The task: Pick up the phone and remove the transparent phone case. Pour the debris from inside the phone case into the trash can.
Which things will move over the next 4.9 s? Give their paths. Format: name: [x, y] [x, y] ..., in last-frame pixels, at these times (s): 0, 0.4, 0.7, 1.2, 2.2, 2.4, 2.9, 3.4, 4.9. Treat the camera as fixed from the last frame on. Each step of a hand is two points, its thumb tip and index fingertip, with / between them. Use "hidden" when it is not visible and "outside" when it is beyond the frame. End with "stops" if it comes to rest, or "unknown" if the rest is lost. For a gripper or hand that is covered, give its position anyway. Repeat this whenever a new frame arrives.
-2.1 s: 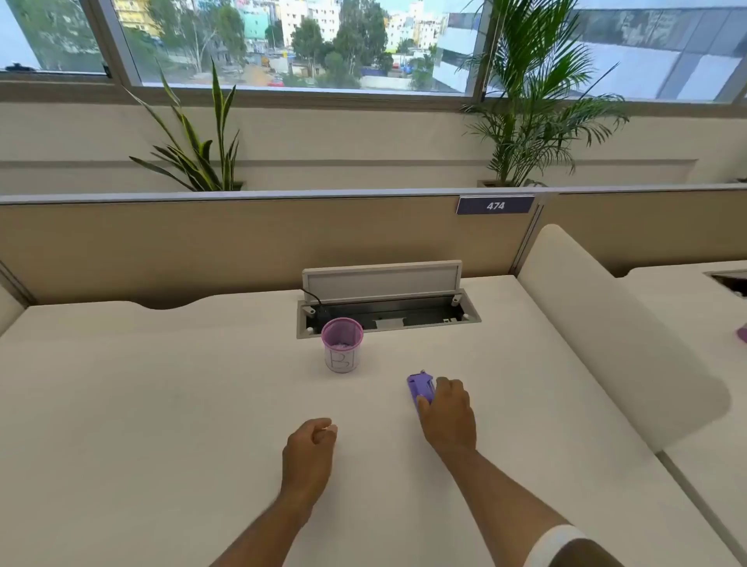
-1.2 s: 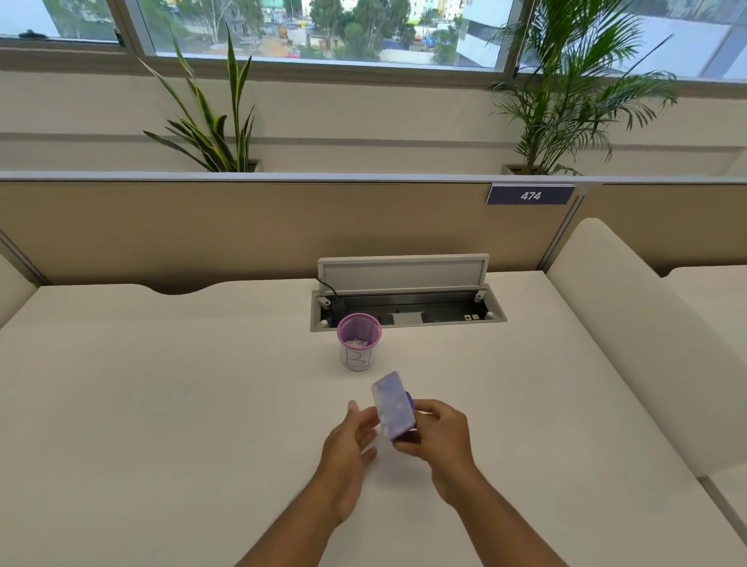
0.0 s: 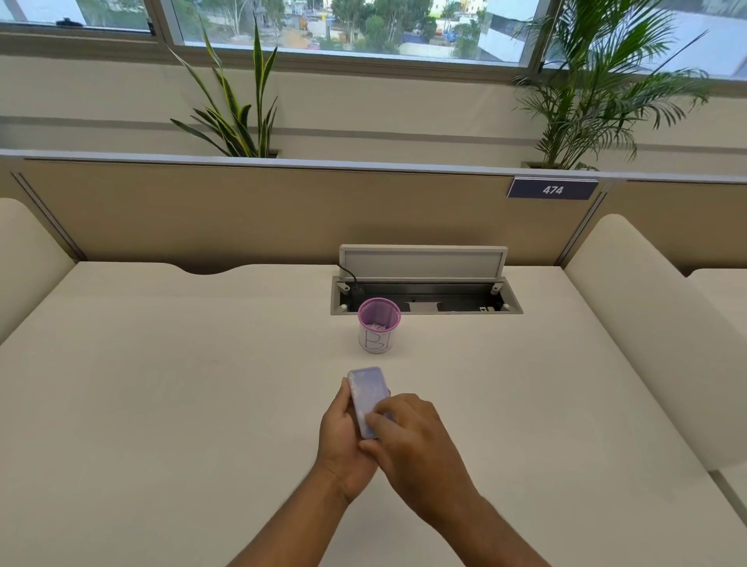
purple phone-like hole punch: [370, 400] [372, 393] [370, 392] [365, 402] [370, 398] [367, 398] [357, 395] [346, 352] [380, 284]
transparent plastic case: [370, 397] [372, 391] [370, 390] [374, 382] [436, 377] [456, 396] [458, 423] stops
left hand: [351, 380]/[385, 384] [350, 376]/[391, 386] [347, 375]/[387, 384] [349, 380]/[380, 377] [351, 380]/[387, 378] [351, 378]/[385, 377] [342, 378]/[371, 371] [328, 337]/[351, 333] [371, 262]/[384, 266]
right hand: [365, 444]/[373, 429] [371, 431]/[374, 425] [378, 428]/[374, 425] [382, 407]/[382, 404] [464, 395]/[462, 394] [478, 419]/[476, 416] [482, 453]/[478, 452] [465, 410]/[461, 415] [391, 305]/[399, 283]

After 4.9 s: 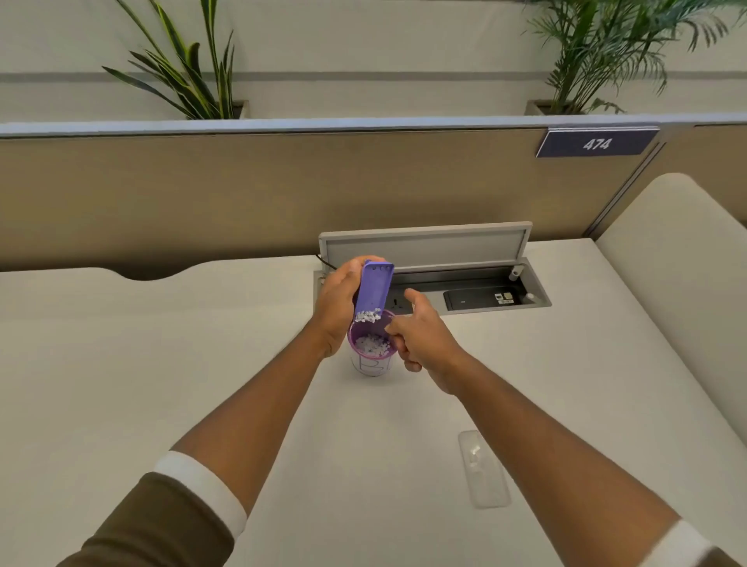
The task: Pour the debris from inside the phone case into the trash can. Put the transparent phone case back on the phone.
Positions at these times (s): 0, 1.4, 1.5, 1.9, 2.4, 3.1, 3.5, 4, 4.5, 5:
purple phone-like hole punch: [373, 292] [379, 298] [379, 297] [368, 293] [349, 283] [369, 387] [375, 461] [401, 537] [398, 563] outside
transparent plastic case: [483, 469] [483, 469] [483, 469] [483, 469] [483, 469] [486, 469] [487, 471] [481, 493] [407, 564] outside
left hand: [360, 266]/[378, 266] [370, 277]/[385, 268] [368, 275]/[382, 268] [350, 269]/[370, 262] [320, 266]/[345, 257] [338, 368]/[366, 353] [342, 437]/[378, 425] [362, 501]/[411, 499] [365, 529]/[427, 520] [363, 535]/[440, 533]
right hand: [391, 324]/[399, 289] [388, 335]/[391, 298] [385, 339]/[381, 303] [383, 334]/[384, 293] [429, 357]/[435, 333] [476, 476]/[512, 469] [478, 481]/[505, 480] [496, 496]/[481, 479] outside outside

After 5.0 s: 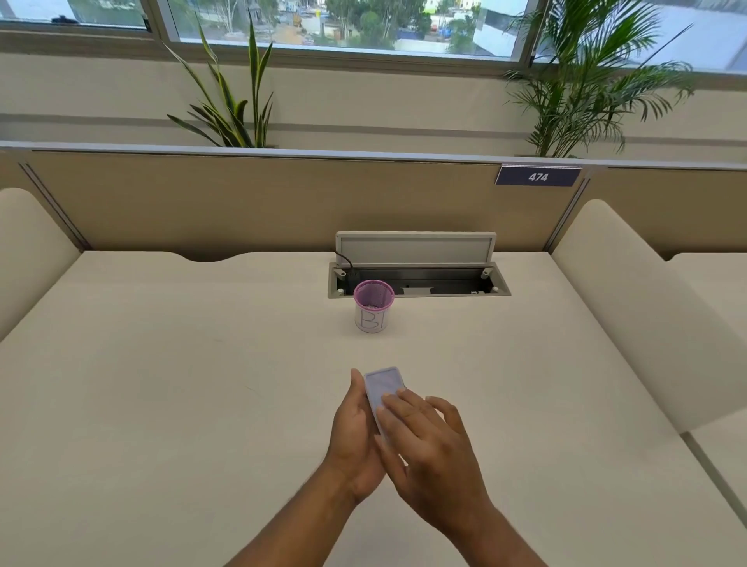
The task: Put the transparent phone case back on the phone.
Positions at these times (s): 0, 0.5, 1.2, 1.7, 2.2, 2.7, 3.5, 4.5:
purple phone-like hole punch: [383, 403] [390, 410] [396, 416] [380, 397] [382, 395] [384, 400] [425, 376] [456, 374]
transparent plastic case: [384, 393] [390, 410] [397, 417] [381, 398] [382, 394] [384, 399] hidden hidden
left hand: [360, 373]/[407, 386] [364, 374]/[406, 379] [366, 382]/[407, 386] [348, 369]/[386, 373] [345, 368]/[386, 370] [347, 372]/[386, 375] [407, 375]/[415, 367] [451, 374]/[451, 371]
right hand: [385, 433]/[383, 412] [397, 400]/[406, 382] [402, 376]/[401, 383] [402, 404]/[403, 426] [381, 416]/[393, 422] [386, 412]/[398, 420] [451, 398]/[440, 396] [475, 396]/[471, 395]

